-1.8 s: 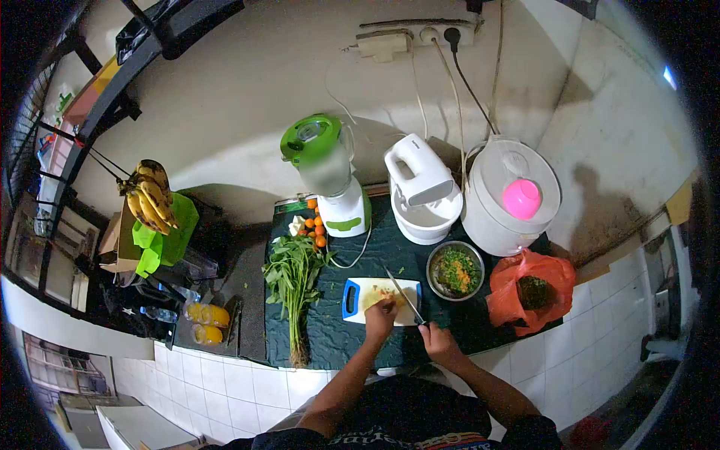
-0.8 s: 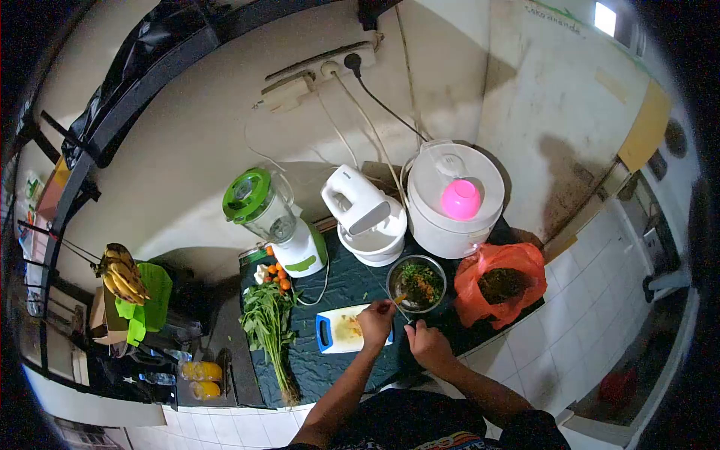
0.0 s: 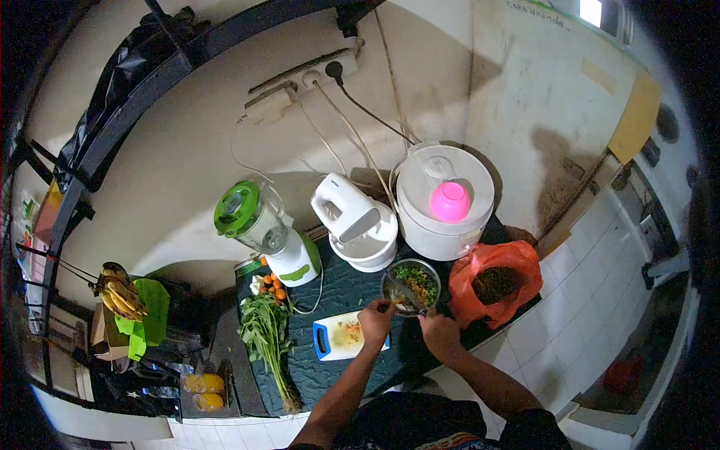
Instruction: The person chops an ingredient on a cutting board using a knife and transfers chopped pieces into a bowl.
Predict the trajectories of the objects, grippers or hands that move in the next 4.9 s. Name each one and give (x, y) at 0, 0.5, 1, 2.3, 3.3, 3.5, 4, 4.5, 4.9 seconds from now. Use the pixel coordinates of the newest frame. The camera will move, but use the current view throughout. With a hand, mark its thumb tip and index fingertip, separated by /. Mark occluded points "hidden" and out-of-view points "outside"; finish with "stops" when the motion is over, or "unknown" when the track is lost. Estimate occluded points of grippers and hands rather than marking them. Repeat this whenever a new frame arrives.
kitchen knife with black handle: (409, 296) (404, 313) (361, 357) (352, 344) (347, 346) (348, 346) (344, 340) stops
small piece of turmeric root: (397, 301) (389, 310) (330, 351) (344, 342) stops
left hand: (393, 304)/(389, 302) (386, 312)/(381, 310) (328, 355)/(325, 351) (349, 352)/(346, 347) stops
right hand: (418, 319)/(432, 320) (415, 329)/(429, 330) (379, 371)/(392, 370) (367, 363)/(379, 364) (357, 357)/(368, 358) (357, 360)/(369, 361) (352, 354)/(363, 354) stops

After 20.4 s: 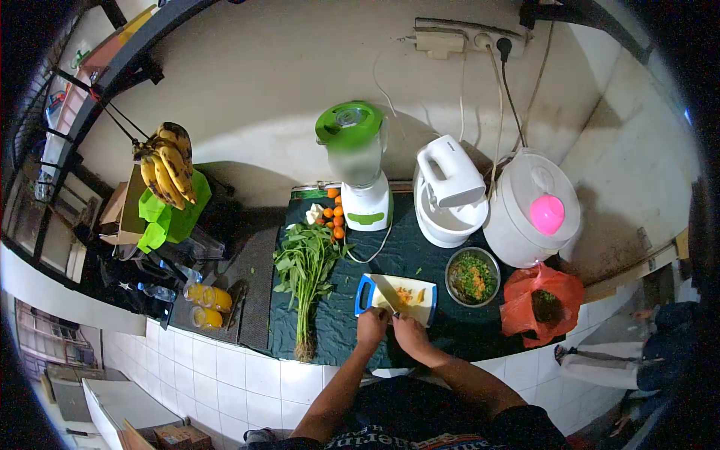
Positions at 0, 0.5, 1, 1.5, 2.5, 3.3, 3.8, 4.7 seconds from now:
kitchen knife with black handle: (387, 301) (389, 309) (390, 306) (386, 309) (394, 303) (389, 306) (392, 317) (405, 321)
left hand: (388, 314)/(386, 314) (386, 315)/(385, 315) (386, 314)/(385, 313) (387, 314)/(384, 316) (386, 324)/(392, 311) (402, 324)/(412, 315) (406, 315)/(408, 310) (387, 299)/(384, 300)
right hand: (393, 318)/(401, 322) (393, 329)/(402, 329) (398, 320)/(406, 322) (394, 328)/(401, 330) (408, 323)/(420, 318) (412, 330)/(424, 322) (412, 331)/(425, 324) (419, 333)/(432, 325)

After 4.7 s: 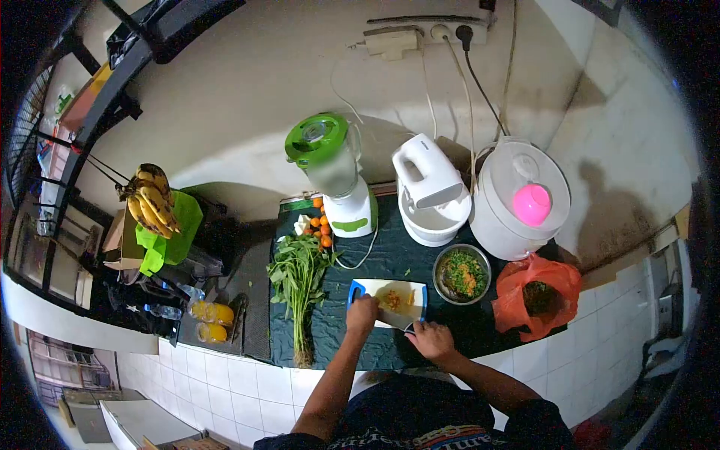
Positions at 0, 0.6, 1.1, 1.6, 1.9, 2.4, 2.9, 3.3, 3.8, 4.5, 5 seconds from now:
kitchen knife with black handle: (393, 324) (392, 328) (389, 326) (419, 324) (430, 331) (449, 315) (462, 305) (460, 306) (460, 309) (467, 284) (464, 302)
slender piece of turmeric root: (411, 298) (411, 298) (411, 298) (417, 295) (421, 293) (428, 289) (448, 279) stops
left hand: (375, 303)/(372, 304) (345, 326)/(346, 317) (343, 322)/(345, 315) (400, 308)/(396, 299) (410, 303)/(409, 299) (425, 292)/(423, 290) (444, 281)/(442, 277) stops
right hand: (408, 335)/(420, 327) (413, 346)/(425, 341) (403, 345)/(417, 344) (424, 351)/(432, 355) (436, 361)/(443, 364) (456, 342)/(462, 346) (467, 325)/(473, 333) (464, 325)/(471, 333) (462, 327)/(472, 336) (471, 312)/(482, 319) (465, 317)/(474, 330)

